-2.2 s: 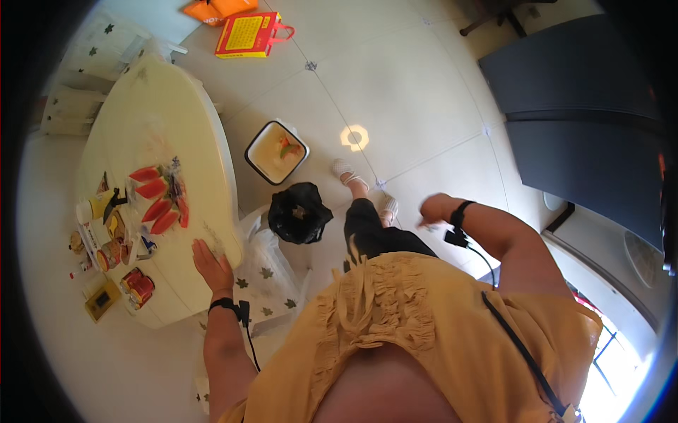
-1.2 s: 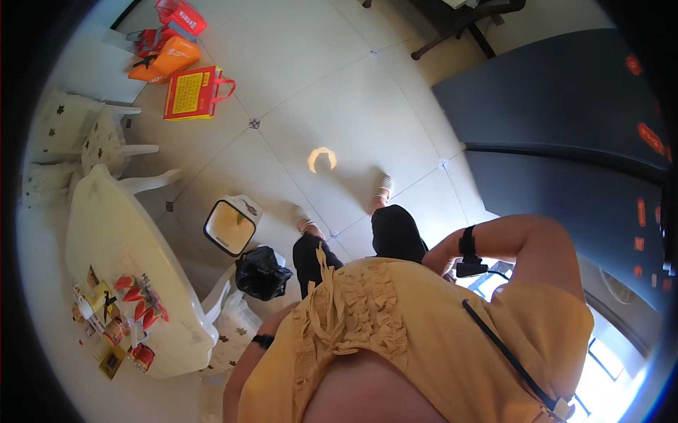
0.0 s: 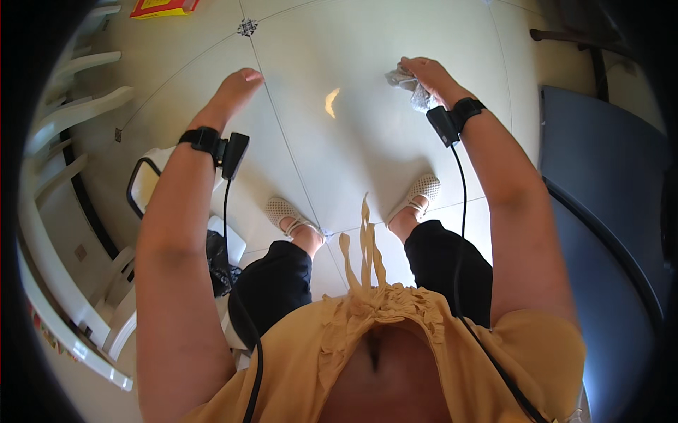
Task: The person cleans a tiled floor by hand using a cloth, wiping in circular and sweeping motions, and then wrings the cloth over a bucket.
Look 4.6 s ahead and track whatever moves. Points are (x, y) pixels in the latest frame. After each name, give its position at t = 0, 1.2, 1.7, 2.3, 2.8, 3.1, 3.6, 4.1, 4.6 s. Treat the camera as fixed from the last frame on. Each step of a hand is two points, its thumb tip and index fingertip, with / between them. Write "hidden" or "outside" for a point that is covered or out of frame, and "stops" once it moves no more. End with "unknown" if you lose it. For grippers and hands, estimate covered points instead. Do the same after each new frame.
grey cleaning cloth: (409, 87) (485, 199) (487, 177) (480, 161) (515, 184) (468, 101) (474, 122) (507, 193) (383, 45)
left hand: (261, 79)/(259, 78) (323, 168)/(316, 144) (320, 169)/(311, 143) (326, 166)/(311, 143) (325, 167)/(309, 142) (325, 164)/(309, 140) stops
right hand: (400, 60)/(399, 69) (499, 196)/(499, 198) (483, 183)/(488, 177) (484, 165)/(493, 153) (503, 177)/(507, 178) (469, 107)/(474, 100) (479, 126)/(483, 113) (497, 188)/(500, 188) (389, 56)/(386, 49)

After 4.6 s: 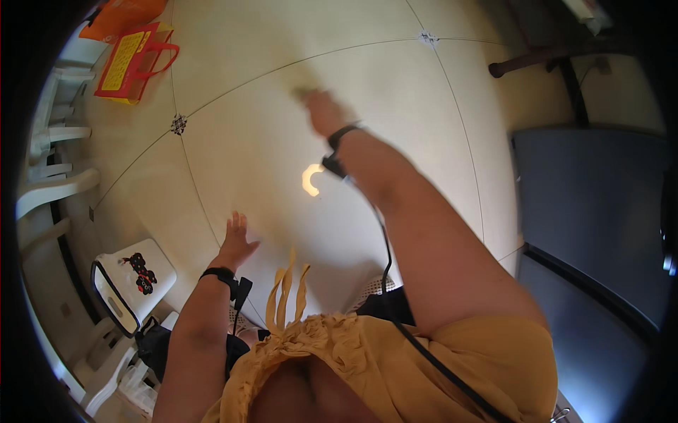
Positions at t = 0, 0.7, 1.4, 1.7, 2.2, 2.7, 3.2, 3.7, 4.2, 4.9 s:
grey cleaning cloth: (306, 97) (454, 174) (286, 179) (284, 168) (394, 239) (234, 203) (252, 268) (305, 178) (404, 255) (382, 281)
left hand: (258, 245)/(242, 216) (185, 186)/(174, 187) (187, 189)/(176, 194) (189, 188)/(172, 190) (192, 188)/(174, 189) (192, 187)/(175, 189) (189, 187)/(172, 189) (191, 188)/(174, 190) (183, 188)/(175, 186) (174, 205)/(173, 188)
right hand: (314, 109)/(311, 102) (461, 173)/(465, 162) (292, 192)/(298, 172) (291, 185)/(289, 156) (384, 249)/(397, 233) (251, 220)/(239, 204) (258, 268)/(259, 264) (323, 191)/(306, 172) (388, 260)/(404, 256) (384, 290)/(395, 279)

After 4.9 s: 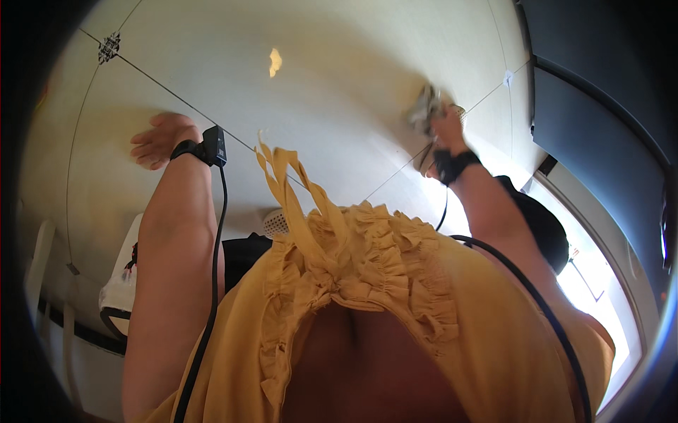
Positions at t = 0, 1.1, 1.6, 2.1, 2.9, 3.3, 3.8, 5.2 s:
grey cleaning cloth: (425, 110) (408, 123) (274, 71) hidden outside outside outside hidden
left hand: (147, 159)/(133, 146) (153, 157)/(137, 141) (150, 121)/(136, 141) (166, 111)/(146, 131) (159, 123)/(143, 138) (208, 85)/(177, 76) (237, 11)/outside (144, 5)/(134, 9)
right hand: (433, 118)/(436, 105) (415, 128)/(424, 122) (297, 77)/(295, 68) unknown

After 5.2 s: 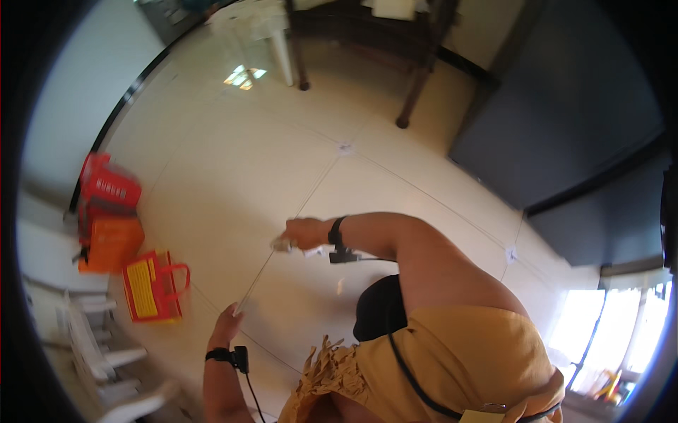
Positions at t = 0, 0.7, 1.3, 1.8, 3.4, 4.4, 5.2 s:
grey cleaning cloth: (286, 244) (300, 243) (260, 321) (284, 288) (306, 354) (278, 378) (289, 362)
left hand: (243, 315)/(237, 308) (289, 388)/(265, 379) (289, 385)/(266, 376) (283, 387)/(264, 377) (285, 382)/(262, 373) (280, 384)/(264, 372) (278, 387)/(265, 371)
right hand: (294, 246)/(290, 248) (301, 243)/(299, 237) (268, 313)/(256, 316) (293, 283)/(276, 284) (312, 354)/(292, 347) (278, 361)/(275, 376) (289, 351)/(283, 364)

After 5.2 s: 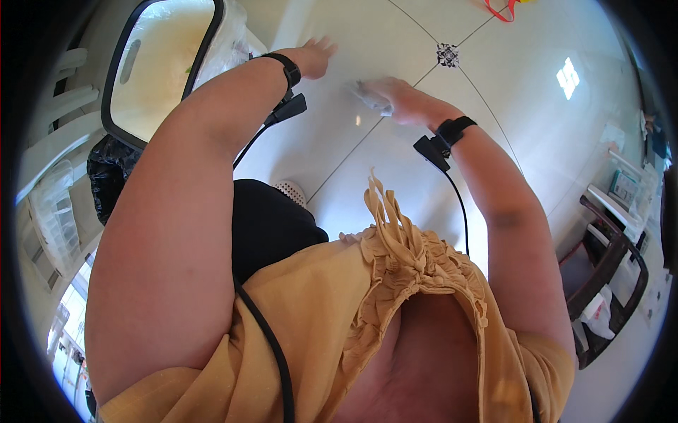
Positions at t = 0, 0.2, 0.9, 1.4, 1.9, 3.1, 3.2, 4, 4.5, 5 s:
grey cleaning cloth: (372, 97) (369, 98) (333, 114) (403, 77) (371, 35) (413, 53) (413, 63) (343, 92) (343, 110) (341, 111)
left hand: (312, 66)/(336, 48) (314, 66)/(336, 47) (309, 64)/(332, 46) (415, 56)/(414, 75) (364, 46)/(361, 29) (403, 51)/(416, 47) (401, 60)/(413, 58) (325, 95)/(345, 85) (331, 121)/(354, 96) (324, 127)/(355, 104)
right hand: (394, 105)/(369, 89) (394, 113)/(372, 94) (341, 131)/(339, 122) (402, 78)/(396, 71) (416, 92)/(431, 81) (413, 122)/(416, 121) (415, 126)/(418, 102) (422, 128)/(423, 97) stops

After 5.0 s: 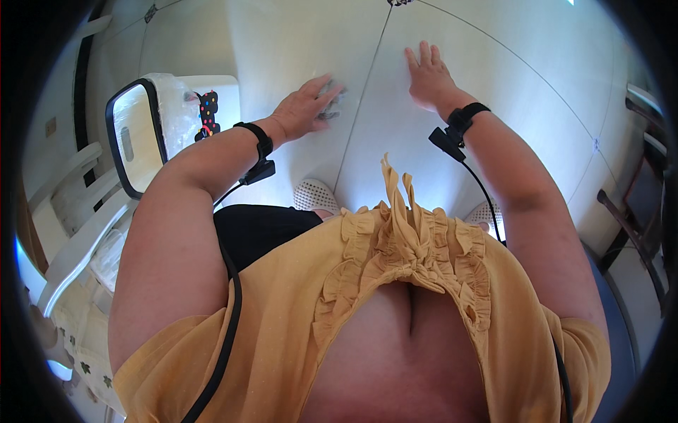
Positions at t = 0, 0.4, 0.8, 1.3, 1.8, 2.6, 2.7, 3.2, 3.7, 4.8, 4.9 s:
grey cleaning cloth: (331, 98) (334, 98) (341, 96) (291, 72) (305, 96) (270, 170) (269, 167) (343, 195) (381, 155) (108, 231) (110, 260)
left hand: (323, 120)/(340, 86) (325, 116)/(342, 89) (332, 101)/(343, 92) (293, 77)/(289, 63) (318, 104)/(301, 90) (272, 167)/(273, 169) (270, 166)/(267, 166) (349, 200)/(332, 184) (383, 166)/(376, 142) (95, 236)/(97, 221) (106, 255)/(98, 251)
right hand: (422, 80)/(410, 48) (421, 81)/(409, 48) (419, 80)/(409, 47) (420, 84)/(407, 47) (416, 44)/(416, 22) (421, 59)/(418, 38) stops

